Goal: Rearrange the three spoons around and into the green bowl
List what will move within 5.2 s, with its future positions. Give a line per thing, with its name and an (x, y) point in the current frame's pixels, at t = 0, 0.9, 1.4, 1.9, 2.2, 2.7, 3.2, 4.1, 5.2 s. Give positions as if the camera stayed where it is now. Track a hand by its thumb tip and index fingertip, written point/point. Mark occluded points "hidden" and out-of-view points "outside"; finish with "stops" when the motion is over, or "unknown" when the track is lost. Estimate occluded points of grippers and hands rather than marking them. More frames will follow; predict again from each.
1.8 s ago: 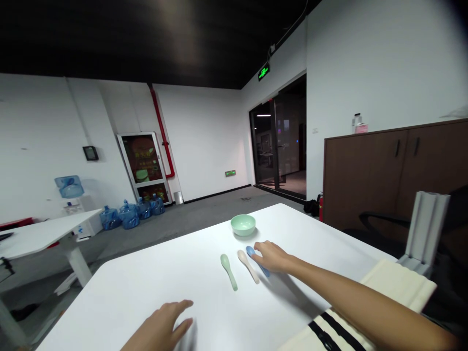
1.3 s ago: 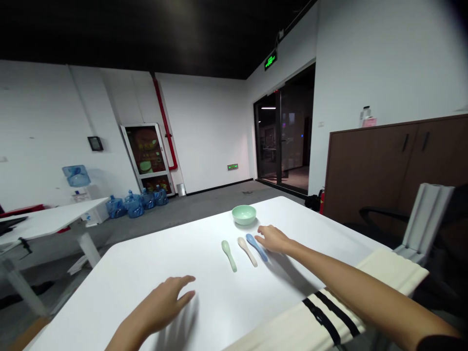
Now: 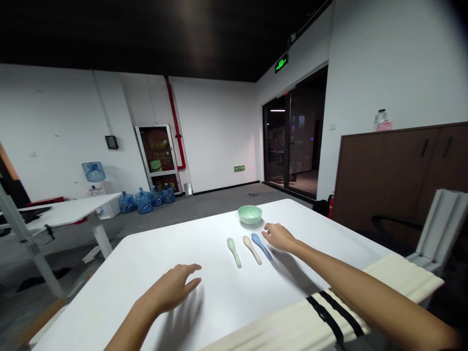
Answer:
beige spoon: (252, 250) (246, 242) (249, 213) (249, 217) (251, 216) (251, 216) (251, 216) (249, 216) (265, 234)
right hand: (264, 232)/(265, 231) (253, 246)/(258, 251) (250, 211)/(254, 214) (249, 214)/(255, 216) (254, 212)/(259, 212) (259, 234)/(260, 223) (261, 234)/(264, 224) (247, 216)/(254, 215) (270, 242)/(274, 244)

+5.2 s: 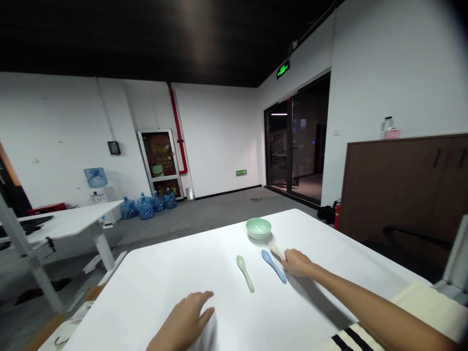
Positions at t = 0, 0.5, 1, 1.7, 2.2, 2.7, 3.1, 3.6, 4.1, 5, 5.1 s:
beige spoon: (279, 253) (283, 255) (283, 255) (279, 252) (279, 252) (279, 252) (279, 252) (279, 252) (282, 255) (269, 224) (267, 227)
right hand: (284, 261)/(288, 264) (288, 262)/(290, 263) (285, 260)/(290, 262) (272, 268)/(276, 265) (270, 268)/(272, 268) (266, 262)/(273, 264) (270, 246)/(270, 235) (278, 261)/(275, 248) (284, 260)/(290, 257) (273, 226)/(275, 228) (270, 227)/(272, 229)

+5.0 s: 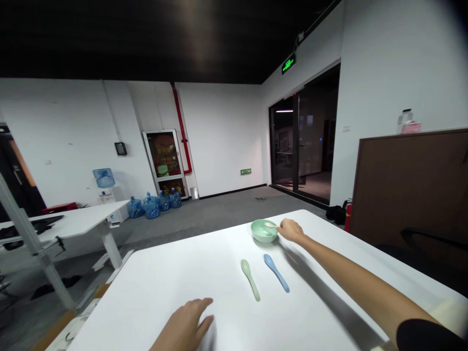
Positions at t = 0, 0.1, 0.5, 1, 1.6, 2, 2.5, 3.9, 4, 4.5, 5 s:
beige spoon: (275, 226) (273, 230) (270, 233) (272, 234) (272, 234) (272, 234) (269, 233) (260, 270) (260, 271) (260, 275) (266, 282)
right hand: (280, 229)/(282, 231) (276, 230)/(279, 232) (273, 233)/(275, 233) (279, 233)/(282, 230) (289, 261)/(287, 246) (280, 235)/(282, 233) (272, 233)/(274, 228) (267, 275)/(269, 279) (268, 276)/(269, 279) (265, 278)/(265, 274) (250, 283)/(250, 275)

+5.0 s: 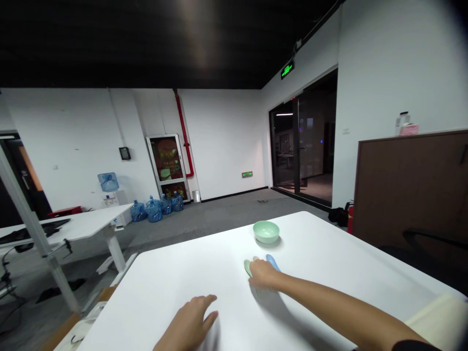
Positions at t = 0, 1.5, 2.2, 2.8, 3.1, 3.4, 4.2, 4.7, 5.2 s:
green spoon: (250, 273) (295, 256) stops
right hand: (253, 282)/(253, 274) (300, 261)/(300, 260) (286, 242)/(289, 234) (286, 267)/(284, 247) (286, 265)/(285, 245) (287, 264)/(286, 244) (287, 263)/(286, 244) (288, 264)/(287, 249) (289, 263)/(287, 250)

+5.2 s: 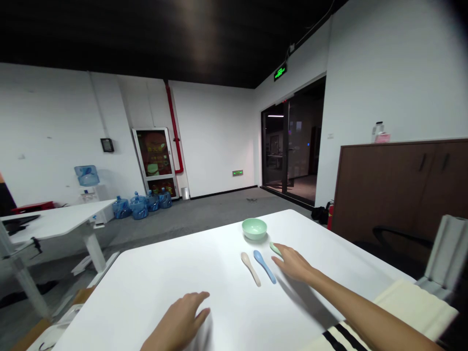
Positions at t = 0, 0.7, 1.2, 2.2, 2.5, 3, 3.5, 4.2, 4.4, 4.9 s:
right hand: (274, 257)/(273, 245) (274, 256)/(273, 246) (267, 266)/(270, 266) (266, 271)/(270, 271) stops

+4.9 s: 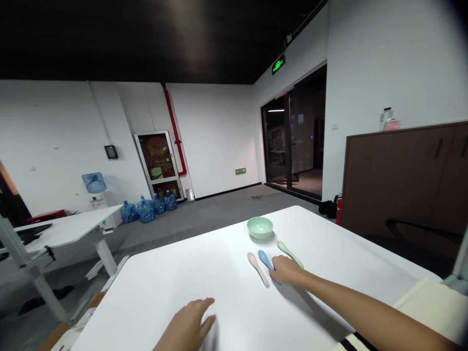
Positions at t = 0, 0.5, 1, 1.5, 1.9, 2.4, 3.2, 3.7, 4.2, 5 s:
blue spoon: (269, 264) (269, 264) (270, 264) (265, 230) (260, 227) (258, 231) (262, 233) (262, 233) (274, 237) (293, 242)
left hand: (214, 318)/(215, 302) (214, 317)/(215, 302) (213, 317)/(214, 302) (216, 318)/(218, 302) (213, 315)/(214, 300) (211, 312)/(213, 298) (209, 311)/(208, 295) (209, 312)/(209, 297) stops
right hand: (273, 271)/(278, 274) (273, 272)/(277, 275) (273, 270)/(278, 273) (268, 233)/(273, 237) (261, 227)/(264, 226) (257, 225)/(263, 227) (276, 254)/(276, 241) (265, 233)/(269, 234) unknown

